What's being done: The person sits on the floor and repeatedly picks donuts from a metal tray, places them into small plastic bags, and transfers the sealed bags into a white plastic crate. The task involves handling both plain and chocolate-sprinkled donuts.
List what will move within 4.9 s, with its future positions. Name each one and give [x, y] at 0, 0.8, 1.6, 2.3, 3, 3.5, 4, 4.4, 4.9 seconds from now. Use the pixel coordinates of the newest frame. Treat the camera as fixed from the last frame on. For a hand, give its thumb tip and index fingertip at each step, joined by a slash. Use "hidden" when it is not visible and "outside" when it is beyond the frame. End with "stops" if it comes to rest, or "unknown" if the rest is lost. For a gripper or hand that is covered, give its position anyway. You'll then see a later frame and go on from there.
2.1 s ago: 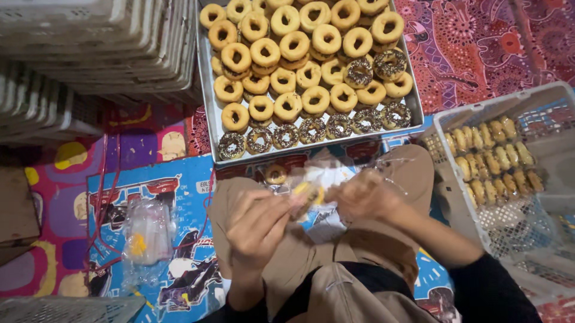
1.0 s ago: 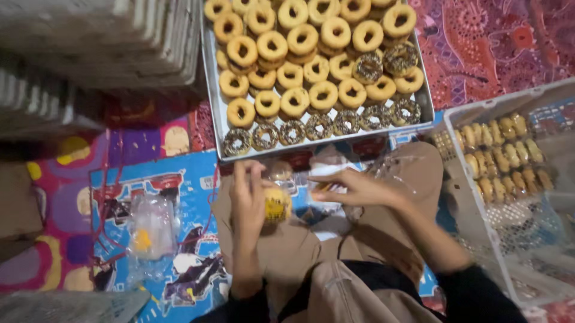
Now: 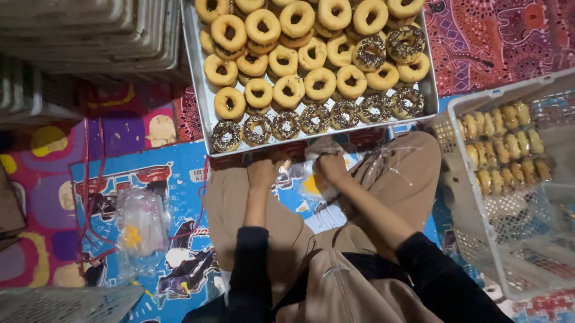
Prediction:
wrapped donut: [271, 181] [271, 181] [271, 181] [271, 181] [271, 181] [271, 181] [281, 167] [284, 228] [474, 200]
wrapped donut: hidden hidden hidden hidden hidden hidden [281, 164] [272, 219] [456, 191]
chocolate-sprinkled donut: [369, 53] [369, 53] [300, 172] [333, 237] [284, 236] [260, 205] [280, 162] [271, 209] [462, 184]
clear bag with yellow logo: [314, 175] [260, 158] [290, 171] [336, 236] [284, 230] [261, 203] hidden hidden hidden
left hand: [278, 161]/[270, 161] [244, 147]/[251, 142] [264, 163]/[273, 145] [315, 205]/[307, 198] [274, 224]/[273, 221] [247, 203]/[245, 204] [276, 157]/[269, 164] [273, 233]/[240, 201] [362, 239]/[350, 193]
right hand: [321, 165]/[321, 163] [344, 109]/[359, 100] [308, 190]/[319, 170] [340, 202]/[332, 180] [370, 166]/[366, 154] [276, 202]/[276, 209] [282, 163]/[292, 163] [274, 237]/[273, 197] [498, 200]/[476, 185]

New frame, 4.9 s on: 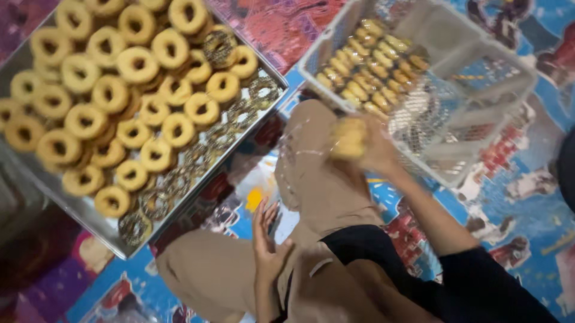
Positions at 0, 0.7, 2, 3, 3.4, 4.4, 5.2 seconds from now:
wrapped donut: [348, 149] hidden [397, 140] stops
chocolate-sprinkled donut: [219, 46] [219, 46] [219, 46] [215, 226] [187, 226] [183, 303] [215, 216]
clear bag with yellow logo: hidden hidden [248, 184] [174, 262] [153, 274] outside [207, 223]
left hand: [292, 239]/[262, 206] [260, 220]/[253, 209] [288, 212]/[270, 195] [167, 245]/[165, 220] [180, 234]/[165, 216] [148, 303]/[160, 300] [206, 225]/[204, 226]
right hand: [383, 123]/[357, 125] [395, 109]/[387, 112] [272, 195]/[257, 181] [228, 250]/[210, 222] [198, 258]/[181, 240] [265, 203]/[247, 185] [255, 181]/[253, 176]

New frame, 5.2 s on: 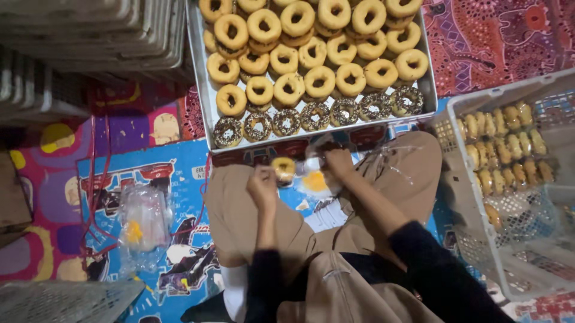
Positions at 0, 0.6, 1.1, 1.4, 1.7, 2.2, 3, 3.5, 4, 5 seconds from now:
golden donut with chocolate side: [350, 80] [350, 80] [349, 79] [320, 142] [282, 169] [283, 177] [284, 197] [269, 196] [277, 171] [293, 172]
clear bag with yellow logo: [319, 157] [342, 159] [243, 170] [248, 153] [276, 165] [300, 182] [282, 190] [269, 195] [277, 171] hidden
clear bag with yellow logo: hidden hidden hidden hidden hidden hidden hidden hidden [311, 166] [258, 155]
left hand: [272, 170]/[269, 169] [359, 193]/[360, 181] [219, 164]/[227, 157] [228, 153]/[238, 140] [252, 161]/[259, 141] [290, 168]/[297, 164] [272, 191]/[273, 188] [260, 194]/[256, 197] [275, 164]/[266, 164] [235, 147]/[244, 142]
right hand: [324, 166]/[326, 161] [344, 188]/[341, 166] [337, 84]/[360, 72] [328, 150]/[342, 114] [302, 178]/[302, 153] [312, 203]/[308, 196] [361, 175]/[354, 156] [288, 196]/[284, 201] [321, 164]/[323, 165] [360, 78]/[383, 67]

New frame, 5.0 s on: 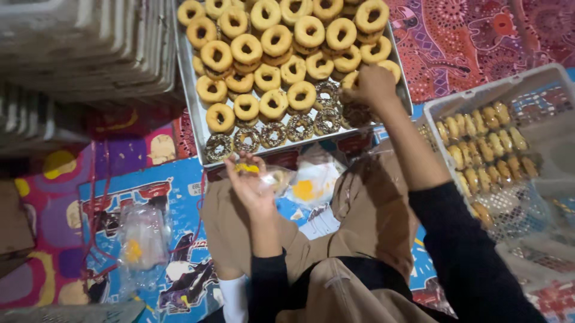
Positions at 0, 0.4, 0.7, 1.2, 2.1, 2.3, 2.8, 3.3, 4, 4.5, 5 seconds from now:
chocolate-sprinkled donut: [271, 178] [271, 178] [271, 178] [271, 178] [271, 178] [271, 178] [271, 178] [271, 178] [271, 178] [276, 178] [261, 190]
golden donut with chocolate side: [277, 179] [277, 179] [277, 179] [277, 179] [277, 179] [277, 179] [277, 179] [277, 179] [277, 179] [274, 172] [253, 179]
golden donut with chocolate side: [356, 83] [315, 160] [275, 178] [278, 165] [248, 181] [251, 186] [326, 208] [274, 190] [246, 207] [274, 172] [257, 180]
clear bag with yellow logo: [249, 169] [253, 166] [266, 175] [260, 164] [244, 171] [252, 175] [326, 193] [278, 183] [250, 208] hidden hidden
left hand: [227, 162]/[235, 158] [232, 163]/[244, 154] [243, 168]/[256, 156] [238, 166]/[239, 151] [250, 171]/[234, 138] [267, 178]/[251, 143] [308, 190]/[298, 185] [277, 208]/[275, 203] [239, 214]/[237, 217] [272, 182]/[264, 178] [268, 199]/[235, 185]
right hand: [339, 93]/[359, 81] [325, 168]/[328, 138] [294, 191]/[298, 168] [295, 177]/[296, 152] [280, 186]/[268, 157] [287, 188]/[283, 171] [329, 178]/[321, 171] [320, 181]/[311, 169] [271, 211]/[272, 216] [284, 175]/[291, 171] [269, 204]/[271, 181]

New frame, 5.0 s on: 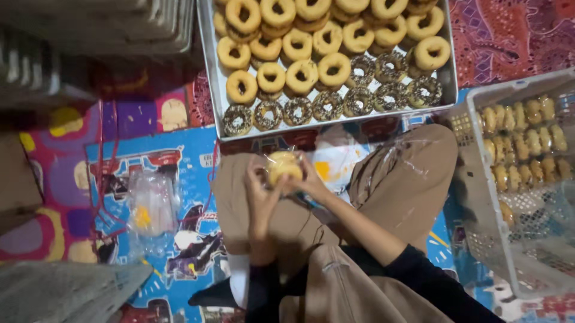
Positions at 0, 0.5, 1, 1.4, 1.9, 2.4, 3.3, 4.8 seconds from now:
chocolate-sprinkled donut: [285, 176] [292, 224] outside hidden hidden hidden hidden hidden
golden donut with chocolate side: [285, 170] [288, 213] outside hidden hidden hidden hidden hidden
golden donut with chocolate side: [284, 166] [283, 203] outside hidden hidden hidden hidden hidden
golden donut with chocolate side: [432, 53] [432, 53] [432, 53] [432, 53] [432, 53] [432, 53] [455, 55] [370, 211]
clear bag with yellow logo: hidden hidden hidden hidden hidden [337, 172] [293, 144] [366, 206]
left hand: [288, 182]/[254, 161] [306, 229]/[268, 184] [387, 223]/[392, 191] [349, 192]/[349, 176] [307, 190]/[307, 181] [337, 175]/[328, 161] [270, 138]/[280, 131] [367, 212]/[365, 206]
right hand: [287, 186]/[291, 161] [289, 238]/[276, 199] [559, 222]/outside [515, 200]/[567, 204] [376, 174]/[380, 166] [348, 167]/[345, 164] [433, 61]/[462, 40] [372, 217]/[372, 209]

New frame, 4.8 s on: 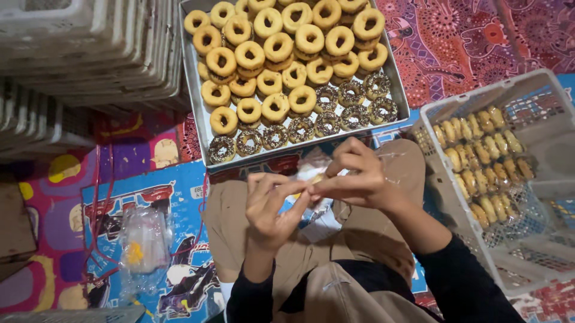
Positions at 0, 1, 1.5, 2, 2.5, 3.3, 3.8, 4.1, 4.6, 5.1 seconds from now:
golden donut with chocolate side: [310, 186] [288, 191] [236, 207] [250, 197] [256, 191] [269, 166] [269, 166] [269, 166] [269, 166] hidden
golden donut with chocolate side: [302, 100] [302, 100] [302, 100] [302, 100] [302, 100] [302, 100] [302, 100] [302, 100] [293, 99] [255, 172]
clear bag with yellow logo: [310, 186] [289, 192] [235, 201] [248, 191] [256, 191] [269, 166] [269, 166] [269, 166] [269, 166] hidden
clear bag with yellow logo: hidden hidden hidden hidden hidden [312, 179] [321, 176] [259, 164] [221, 164] [250, 171]
left hand: [312, 190]/[305, 183] [282, 210]/[276, 199] [223, 201]/[224, 199] [224, 168]/[225, 169] [246, 193]/[241, 196] [308, 174]/[296, 164] [323, 179]/[325, 174] [230, 167]/[241, 152] [201, 165]/[211, 155] [229, 179]/[229, 150]
right hand: [319, 196]/[315, 188] [298, 216]/[286, 209] [336, 174]/[325, 157] [255, 160]/[255, 166] [289, 183]/[297, 189] [314, 170]/[311, 169] [329, 191]/[314, 180] [292, 208]/[275, 180] [299, 113]/[303, 90] [273, 181]/[274, 152]

